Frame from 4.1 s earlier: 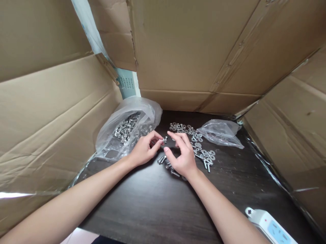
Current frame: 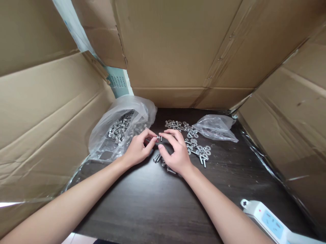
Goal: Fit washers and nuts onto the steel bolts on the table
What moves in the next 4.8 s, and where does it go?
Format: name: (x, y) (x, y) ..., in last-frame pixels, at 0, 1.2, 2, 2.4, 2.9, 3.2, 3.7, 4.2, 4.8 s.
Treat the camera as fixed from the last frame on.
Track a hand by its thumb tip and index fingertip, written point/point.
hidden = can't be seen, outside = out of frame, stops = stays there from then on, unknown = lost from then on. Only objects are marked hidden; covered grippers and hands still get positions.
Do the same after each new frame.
steel bolt: (157, 138) (158, 142) (159, 143) (159, 140) (160, 144) (160, 143) (161, 144) (160, 142) (159, 141)
small steel nut: (159, 138) (160, 142) (162, 143) (164, 141) (162, 144) (162, 143) (163, 143) (163, 142) (161, 140)
left hand: (157, 139)/(156, 139) (159, 143)/(159, 141) (160, 145)/(161, 143) (160, 142)/(159, 140) (161, 145)/(161, 143) (160, 144)/(161, 143) (161, 146)/(162, 144) (160, 144)/(160, 142) (158, 142)/(158, 141)
right hand: (161, 144)/(158, 136) (163, 140)/(161, 143) (164, 141)/(162, 146) (166, 139)/(163, 145) (164, 141)/(163, 148) (164, 140)/(162, 148) (166, 140)/(164, 146) (166, 144)/(162, 142) (166, 147)/(160, 136)

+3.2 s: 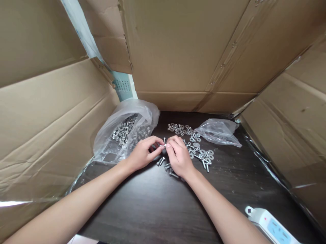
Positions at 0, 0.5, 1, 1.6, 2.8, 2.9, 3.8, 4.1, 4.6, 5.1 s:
right hand: (168, 143)/(165, 151) (169, 143)/(167, 150) (169, 147)/(165, 145) (169, 150)/(164, 139) (168, 148)/(163, 145) (169, 147)/(164, 147) (168, 147)/(166, 150) (168, 149)/(166, 148) (168, 144)/(166, 148) (171, 148)/(164, 143)

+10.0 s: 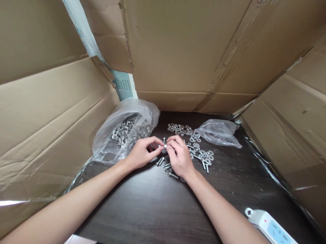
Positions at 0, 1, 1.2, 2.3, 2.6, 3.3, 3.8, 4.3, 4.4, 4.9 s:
right hand: (168, 145)/(165, 150) (167, 145)/(165, 150) (167, 145)/(165, 150) (169, 146)/(164, 145) (169, 146)/(164, 147) (169, 147)/(164, 145) (171, 147)/(164, 144) (169, 146)/(164, 144) stops

